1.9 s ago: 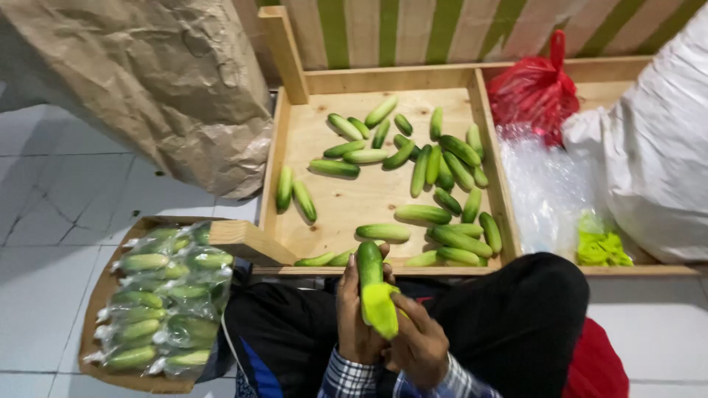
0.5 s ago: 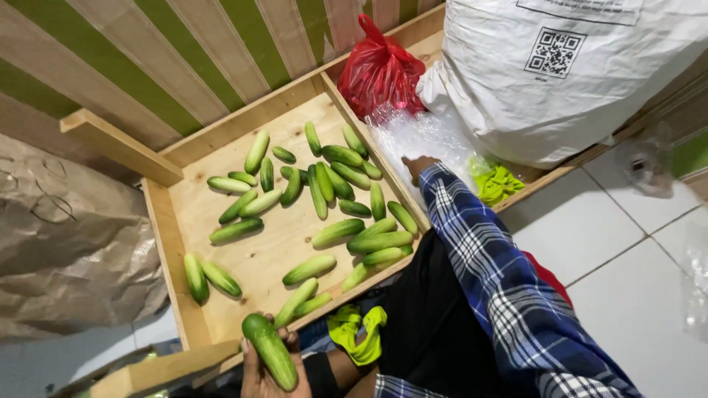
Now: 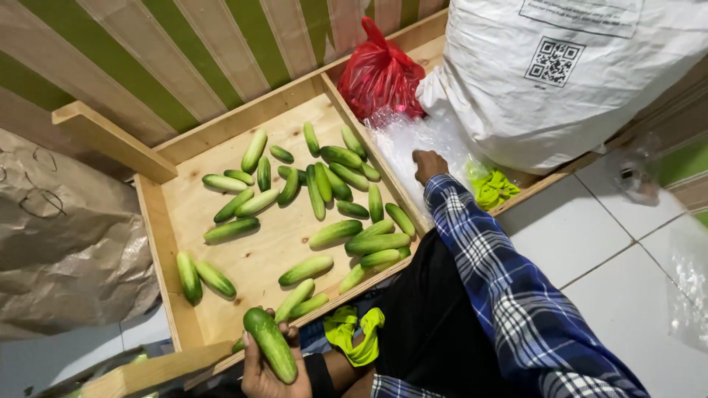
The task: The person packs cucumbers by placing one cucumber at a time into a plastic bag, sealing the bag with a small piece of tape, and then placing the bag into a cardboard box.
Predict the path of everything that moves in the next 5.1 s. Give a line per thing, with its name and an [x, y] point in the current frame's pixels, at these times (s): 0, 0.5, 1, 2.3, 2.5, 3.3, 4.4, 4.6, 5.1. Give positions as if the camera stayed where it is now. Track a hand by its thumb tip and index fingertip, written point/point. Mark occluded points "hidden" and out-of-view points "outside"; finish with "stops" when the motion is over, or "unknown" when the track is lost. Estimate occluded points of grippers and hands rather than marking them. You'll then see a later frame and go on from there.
green cucumber: [270, 345] [282, 321] [247, 295] [292, 217] [264, 224] [265, 238] [256, 216] [227, 226] [248, 243]
small clear plastic bag: [418, 161] [327, 183] [248, 260] [211, 275] [218, 269] [250, 268] [255, 253] [268, 252] [259, 259]
left hand: [245, 336]/[258, 316] [258, 310]/[268, 281] [222, 286]/[222, 266] [219, 267]/[193, 262] [228, 260]/[207, 252] [239, 252]/[246, 256] [228, 250]/[232, 253] [230, 241]/[233, 255] [218, 236]/[232, 246]
right hand: [424, 169]/[416, 160] [339, 194]/[343, 171] [270, 269]/[260, 253] [264, 246]/[267, 202] [241, 265]/[221, 216] [253, 262]/[248, 246] [235, 218]/[221, 191] [208, 220]/[201, 187] [237, 252]/[218, 226]

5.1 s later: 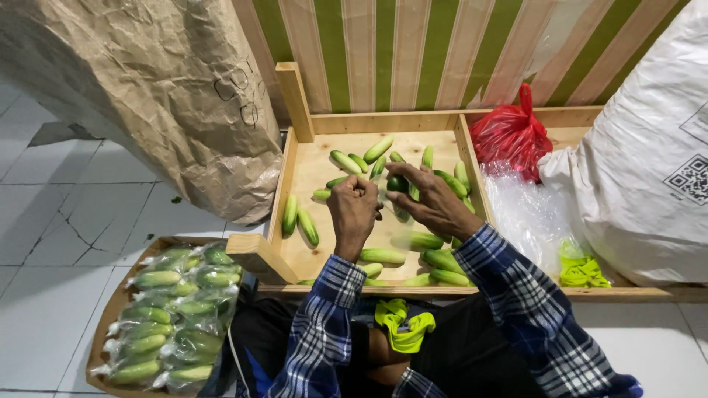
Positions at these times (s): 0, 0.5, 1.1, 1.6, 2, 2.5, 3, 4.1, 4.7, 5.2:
green cucumber: [398, 192] [391, 208] [383, 224] [380, 231] [385, 222] [390, 241] [384, 234] [385, 237] [390, 242] [384, 243]
small clear plastic bag: [394, 210] [383, 200] [381, 212] [380, 218] [382, 213] [389, 223] [385, 213] [386, 224] [390, 228] [385, 230]
left hand: [371, 182]/[375, 194] [366, 188]/[370, 194] [360, 199]/[364, 203] [376, 192]/[373, 188] [382, 209]/[365, 196] [371, 197]/[369, 190] [369, 190]/[371, 187] [381, 203]/[379, 200] [389, 201]/[389, 197] [388, 199]/[387, 195]
right hand: [389, 194]/[384, 172] [396, 197]/[383, 199] [398, 193]/[391, 195] [402, 198]/[397, 158] [394, 190]/[392, 169] [397, 198]/[401, 172] [397, 206]/[396, 178] [394, 196]/[394, 189] stops

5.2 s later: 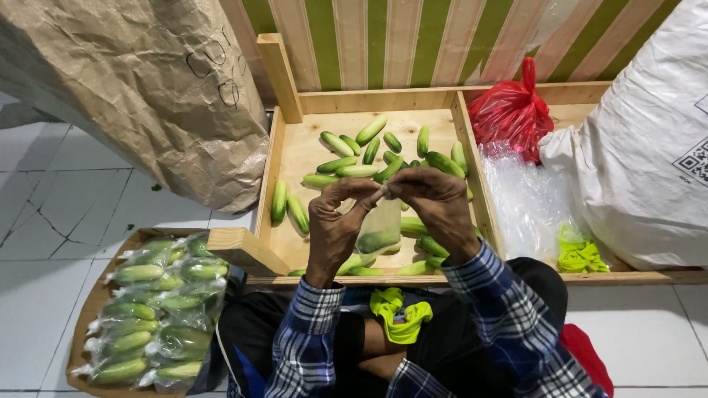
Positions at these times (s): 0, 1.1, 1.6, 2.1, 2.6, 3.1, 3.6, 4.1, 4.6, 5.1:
green cucumber: [378, 241] [376, 242] [376, 250] [382, 242] [385, 231] [391, 228] [382, 253] [408, 271] [401, 274] [392, 270]
small clear plastic bag: [379, 227] [377, 232] [377, 235] [386, 230] [389, 225] [391, 224] [385, 244] [404, 270] [398, 274] [390, 271]
left hand: [383, 193]/[381, 188] [375, 199]/[368, 180] [385, 199]/[365, 185] [388, 202]/[381, 184] [399, 205]/[391, 196] [401, 205]/[391, 203] [393, 208]/[409, 204] [397, 217]/[406, 236] [391, 211]/[401, 234] [394, 217]/[405, 224]
right hand: [385, 191]/[389, 177] [388, 209]/[388, 199] [385, 211]/[384, 189] [397, 196]/[402, 188] [397, 197]/[405, 188] [389, 210]/[395, 183] [388, 203]/[388, 194] [388, 197]/[385, 186] [399, 207]/[393, 197] [407, 225]/[377, 217]

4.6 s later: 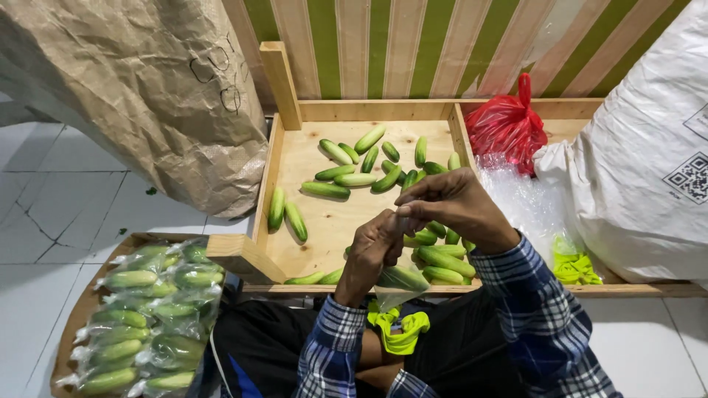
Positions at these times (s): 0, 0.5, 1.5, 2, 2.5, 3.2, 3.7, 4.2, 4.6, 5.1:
green cucumber: [402, 279] [392, 275] [397, 290] [406, 296] [376, 266] [380, 275] [366, 274] [374, 270] [368, 274] [366, 275]
small clear plastic bag: [399, 279] [390, 276] [396, 289] [404, 295] [380, 259] [380, 274] [366, 275] [374, 269] [367, 271] [363, 273]
left hand: [393, 217]/[402, 239] [395, 223]/[406, 230] [393, 236]/[399, 251] [398, 233]/[395, 257] [390, 232]/[399, 249] [376, 265]/[396, 274] [366, 282]/[374, 277] [377, 284]/[369, 275] [359, 275]/[360, 265] [356, 276]/[354, 274]
right hand: [401, 213]/[396, 203] [408, 230]/[379, 222] [401, 239]/[395, 225] [407, 241]/[404, 234] [403, 231]/[399, 228] [387, 288]/[385, 282] [382, 313]/[380, 310] [379, 292]/[374, 290] [368, 263]/[363, 261] [356, 267]/[357, 262]

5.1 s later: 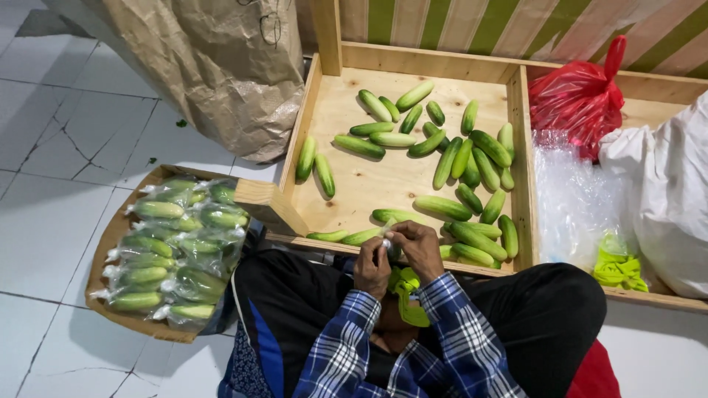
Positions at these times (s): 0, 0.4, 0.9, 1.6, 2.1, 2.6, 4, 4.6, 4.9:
green cucumber: [393, 243] [389, 241] [391, 235] [388, 234] hidden hidden [254, 288] [151, 306] [141, 283]
small clear plastic bag: [391, 241] [387, 240] [388, 236] [387, 236] [387, 236] [380, 239] [247, 286] [146, 305] [140, 282]
left hand: [383, 243]/[381, 241] [380, 246]/[378, 248] [382, 242]/[378, 239] [384, 242]/[385, 237] [381, 238]/[387, 233] [379, 237]/[381, 234] [226, 269]/[236, 262] [157, 287]/[143, 296] [146, 278]/[131, 291]
right hand: [383, 234]/[385, 229] [382, 241]/[383, 230] [382, 248]/[379, 235] [393, 243]/[392, 240] [395, 237]/[389, 236] [385, 249]/[384, 232] [314, 265]/[318, 241] [184, 281]/[191, 274] [182, 279]/[186, 265]

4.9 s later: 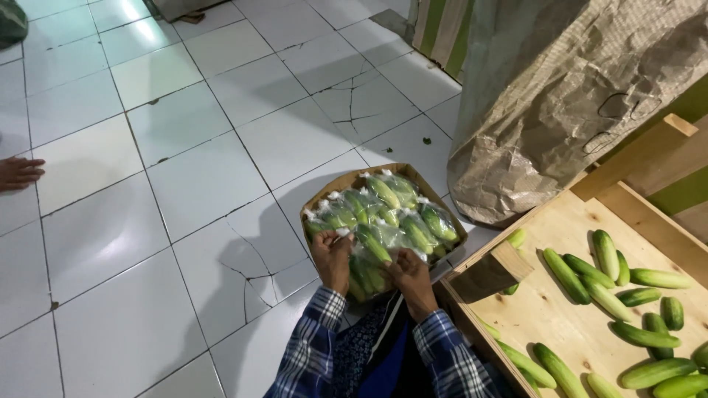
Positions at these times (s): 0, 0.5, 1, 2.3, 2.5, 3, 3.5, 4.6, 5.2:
green cucumber: [373, 245] [344, 209] [350, 214] [403, 228] [403, 228] hidden hidden hidden hidden
small clear plastic bag: [373, 244] [345, 208] [351, 212] [403, 228] [403, 228] hidden hidden hidden hidden
left hand: [352, 235]/[335, 234] [344, 208]/[331, 197] [345, 216]/[339, 197] [442, 289]/[445, 285] [501, 321]/[503, 317] [604, 386]/[607, 385] outside outside outside
right hand: [382, 261]/[388, 253] [362, 240]/[374, 219] [361, 246]/[357, 227] [454, 300]/[447, 287] [506, 320]/[500, 310] [607, 390]/[598, 371] outside outside outside/[615, 387]

